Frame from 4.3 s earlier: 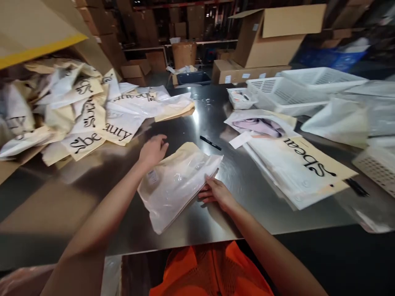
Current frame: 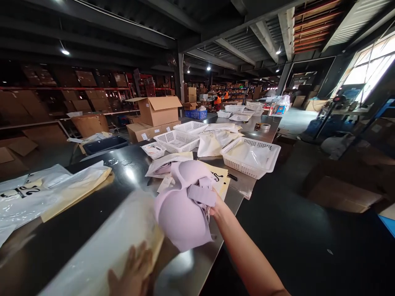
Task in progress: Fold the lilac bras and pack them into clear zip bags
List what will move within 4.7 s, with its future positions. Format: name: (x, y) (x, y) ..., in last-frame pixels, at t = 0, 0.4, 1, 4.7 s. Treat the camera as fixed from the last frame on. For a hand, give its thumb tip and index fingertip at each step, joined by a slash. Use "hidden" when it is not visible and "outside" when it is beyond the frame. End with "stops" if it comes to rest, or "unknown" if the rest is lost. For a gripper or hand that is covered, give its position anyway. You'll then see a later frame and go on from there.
clear and cream zip bag: (111, 251) (138, 269) (133, 266) (133, 266)
lilac padded bra: (184, 203) (166, 187) (140, 261) (137, 258)
left hand: (144, 281)/(157, 254) (174, 293)/(183, 266) outside outside
right hand: (195, 187)/(196, 189) (167, 213)/(161, 213) (171, 263)/(164, 242) (167, 159)/(167, 165)

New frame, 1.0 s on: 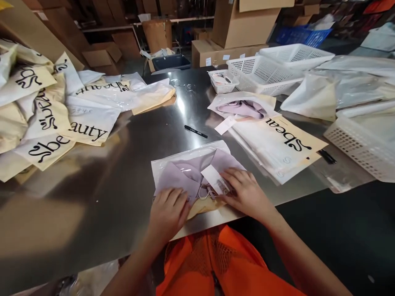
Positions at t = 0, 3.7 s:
left hand: (188, 203)/(189, 195) (109, 179)/(106, 179)
right hand: (220, 193)/(218, 176) (260, 92)/(249, 102)

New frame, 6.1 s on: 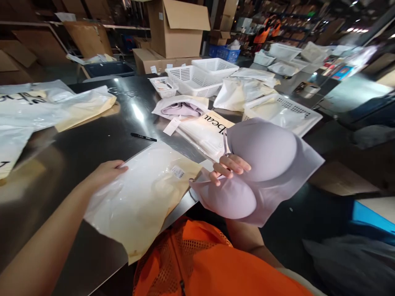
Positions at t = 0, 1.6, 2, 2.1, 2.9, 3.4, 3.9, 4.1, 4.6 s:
clear and cream zip bag: (141, 196) (124, 184) (149, 178) (150, 176) (156, 171) (156, 172) (160, 176) (163, 176) (153, 189)
lilac padded bra: hidden (181, 207) (175, 199) (173, 195) (160, 175) (161, 177) hidden hidden hidden
left hand: (129, 168)/(126, 170) (117, 190)/(117, 204) (148, 207)/(157, 195) unknown

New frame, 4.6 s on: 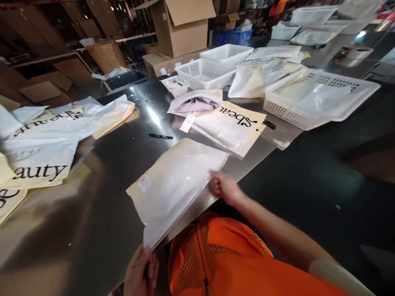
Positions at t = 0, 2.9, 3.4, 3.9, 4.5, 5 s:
clear and cream zip bag: (176, 185) hidden (245, 56) stops
clear and cream zip bag with handwriting: (40, 161) (52, 155) (87, 150) (169, 160) (186, 161) (203, 160)
left hand: (154, 242)/(152, 262) (36, 165)/(40, 167) (65, 167)/(73, 163) (119, 220)/(112, 224) (217, 185)/(218, 198) (156, 229)/(156, 246)

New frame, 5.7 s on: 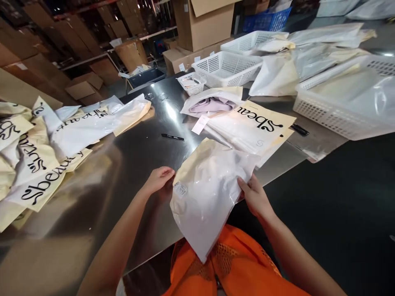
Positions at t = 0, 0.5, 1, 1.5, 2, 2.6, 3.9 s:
clear and cream zip bag with handwriting: (210, 191) (211, 191) (212, 191) (212, 190) (213, 190) (206, 188) (173, 184)
left hand: (176, 172)/(177, 174) (177, 174)/(179, 182) (174, 194)/(174, 198) (184, 216)/(183, 220) (185, 201)/(189, 201) (164, 200)/(161, 194) (175, 193)/(168, 189)
right hand: (236, 176)/(237, 172) (229, 183)/(229, 179) (231, 182)/(234, 176) (231, 183)/(235, 178) (229, 184)/(235, 179) (226, 182)/(232, 177) (214, 179)/(221, 174)

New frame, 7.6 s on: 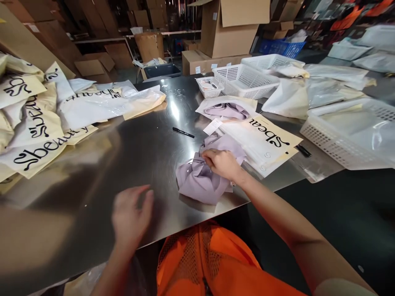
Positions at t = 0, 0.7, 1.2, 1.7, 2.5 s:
clear plastic scrap: hidden (171, 169) (38, 283) hidden hidden
left hand: (153, 189)/(150, 187) (167, 170)/(160, 170) (73, 238)/(69, 245) unknown
right hand: (207, 158)/(203, 157) (218, 180)/(207, 189) (225, 181)/(216, 181) (211, 160)/(206, 161) (234, 133)/(219, 129)

